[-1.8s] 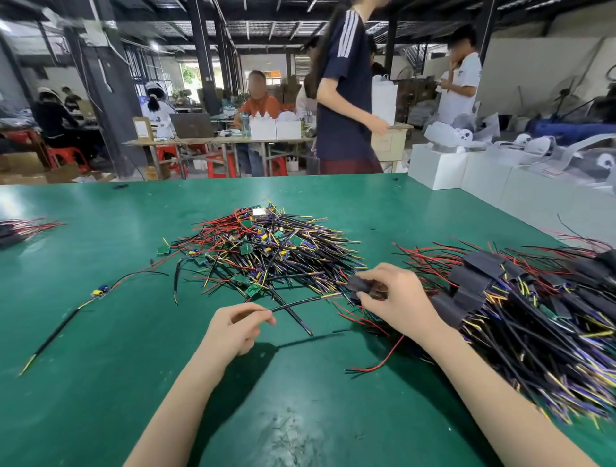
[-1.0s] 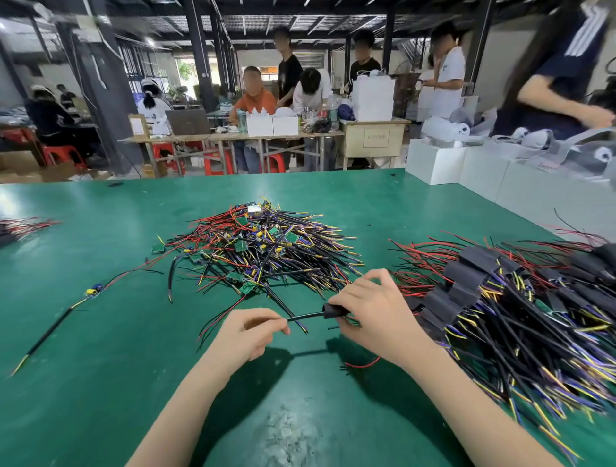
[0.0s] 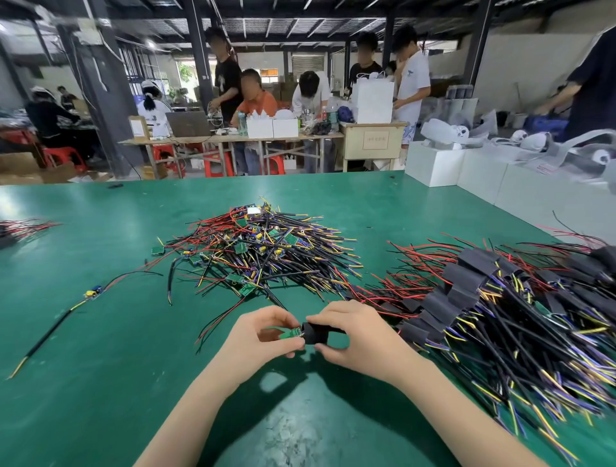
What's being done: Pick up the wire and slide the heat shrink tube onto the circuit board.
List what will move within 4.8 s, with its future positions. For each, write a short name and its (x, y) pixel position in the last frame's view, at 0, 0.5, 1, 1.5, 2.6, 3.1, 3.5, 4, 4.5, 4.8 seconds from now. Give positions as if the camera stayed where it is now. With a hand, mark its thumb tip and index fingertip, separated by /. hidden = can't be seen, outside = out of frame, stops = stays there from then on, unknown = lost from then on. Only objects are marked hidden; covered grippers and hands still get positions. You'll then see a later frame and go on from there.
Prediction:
wire assembly with small circuit board: (295, 333) (304, 334) (311, 343) (303, 339) (293, 340) (311, 340) (310, 329) (309, 346) (308, 336) (309, 336)
black heat shrink tube: (315, 333) (317, 333) (318, 347) (315, 339) (311, 338) (322, 340) (323, 329) (320, 347) (317, 337) (318, 336)
left hand: (302, 344)/(295, 330) (302, 342)/(301, 331) (307, 343)/(309, 336) (299, 334)/(295, 333) (294, 338)/(292, 334) (304, 348)/(302, 342) (307, 337)/(303, 312) (307, 359)/(303, 342) (297, 344)/(296, 326) (296, 343)/(298, 324)
right hand: (315, 346)/(306, 325) (316, 339)/(306, 321) (309, 354)/(317, 355) (315, 346)/(303, 331) (311, 353)/(304, 330) (316, 353)/(311, 339) (319, 341)/(311, 327) (314, 359)/(308, 348) (314, 345)/(316, 333) (314, 345)/(307, 326)

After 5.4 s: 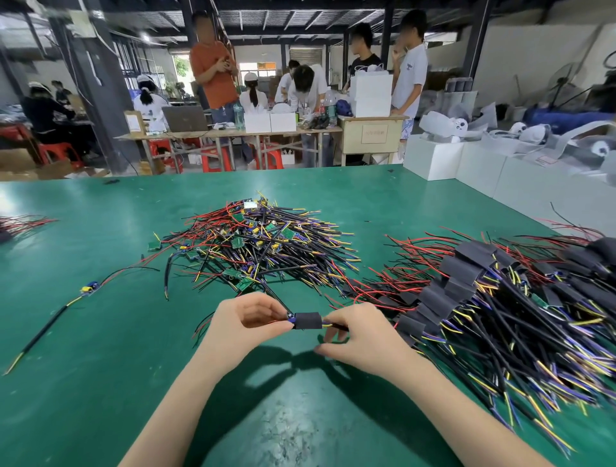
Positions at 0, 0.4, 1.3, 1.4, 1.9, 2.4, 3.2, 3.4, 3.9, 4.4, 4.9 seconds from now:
wire assembly with small circuit board: (300, 320) (309, 325) (305, 320) (306, 320) (308, 322) (466, 298) hidden hidden hidden hidden hidden
black heat shrink tube: (307, 321) (316, 325) (311, 319) (313, 320) (308, 321) (466, 298) hidden hidden hidden hidden hidden
wire assembly with small circuit board: (244, 283) (244, 283) (244, 283) (244, 283) (244, 283) (244, 283) (237, 296) (237, 299) (229, 302) (216, 309) (182, 315)
black heat shrink tube: hidden hidden hidden hidden hidden hidden hidden hidden (346, 288) (324, 293) (337, 346)
left hand: (290, 329)/(285, 320) (298, 332)/(295, 327) (294, 328)/(292, 320) (294, 329)/(293, 319) (293, 332)/(290, 326) (235, 310)/(232, 292) (268, 316)/(273, 311) (277, 317)/(276, 317) (245, 311)/(249, 283) (230, 314)/(236, 312) (197, 300)/(205, 301)
right hand: (313, 347)/(318, 333) (306, 345)/(324, 344) (312, 329)/(316, 304) (313, 330)/(314, 318) (307, 329)/(298, 321) (448, 296)/(469, 301) (357, 280)/(354, 276) (352, 281)/(346, 275) (350, 281)/(346, 278) (325, 292)/(330, 292) (327, 352)/(326, 343)

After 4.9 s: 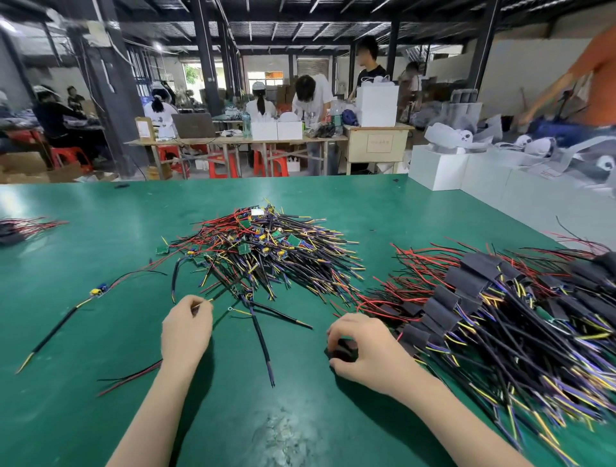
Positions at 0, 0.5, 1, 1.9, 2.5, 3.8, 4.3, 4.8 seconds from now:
wire assembly with small circuit board: (191, 320) (217, 315) (218, 314) (223, 320) (269, 336) (299, 338) (303, 339) (304, 337)
black heat shrink tube: (342, 354) (336, 353) (336, 343) (355, 304) (329, 338) (322, 340) stops
left hand: (204, 304)/(212, 306) (247, 301)/(251, 312) (248, 302)/(253, 312) (257, 314)/(262, 325) (302, 342)/(305, 342) (284, 333)/(290, 333) (291, 338)/(296, 334) (298, 345)/(307, 328)
right hand: (332, 360)/(331, 351) (325, 357)/(328, 339) (327, 342)/(334, 342) (354, 312)/(348, 291) (326, 346)/(316, 327) (323, 351)/(312, 333) (324, 347)/(311, 329) (324, 347)/(311, 326)

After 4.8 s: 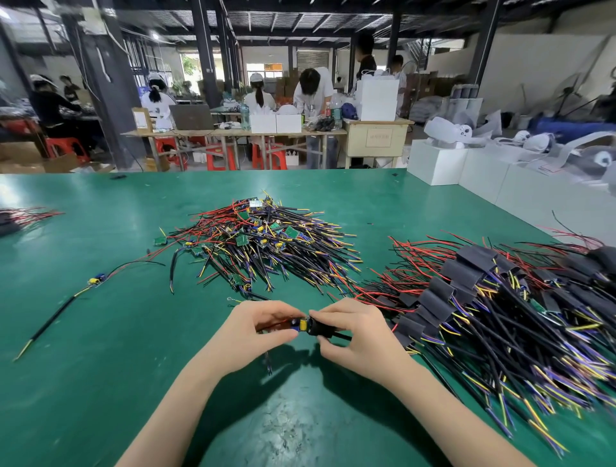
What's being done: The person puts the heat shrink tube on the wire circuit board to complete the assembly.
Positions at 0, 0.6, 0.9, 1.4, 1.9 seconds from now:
wire assembly with small circuit board: (301, 324) (304, 325) (305, 324) (304, 317) (331, 292)
black heat shrink tube: (321, 326) (315, 326) (311, 323) (310, 318) (332, 292)
left hand: (295, 334)/(304, 317) (292, 333)/(303, 322) (293, 331)/(306, 320) (289, 321)/(298, 306) (301, 324)/(300, 291)
right hand: (320, 336)/(308, 315) (314, 340)/(323, 312) (314, 332)/(317, 316) (312, 331)/(314, 315) (344, 297)/(334, 290)

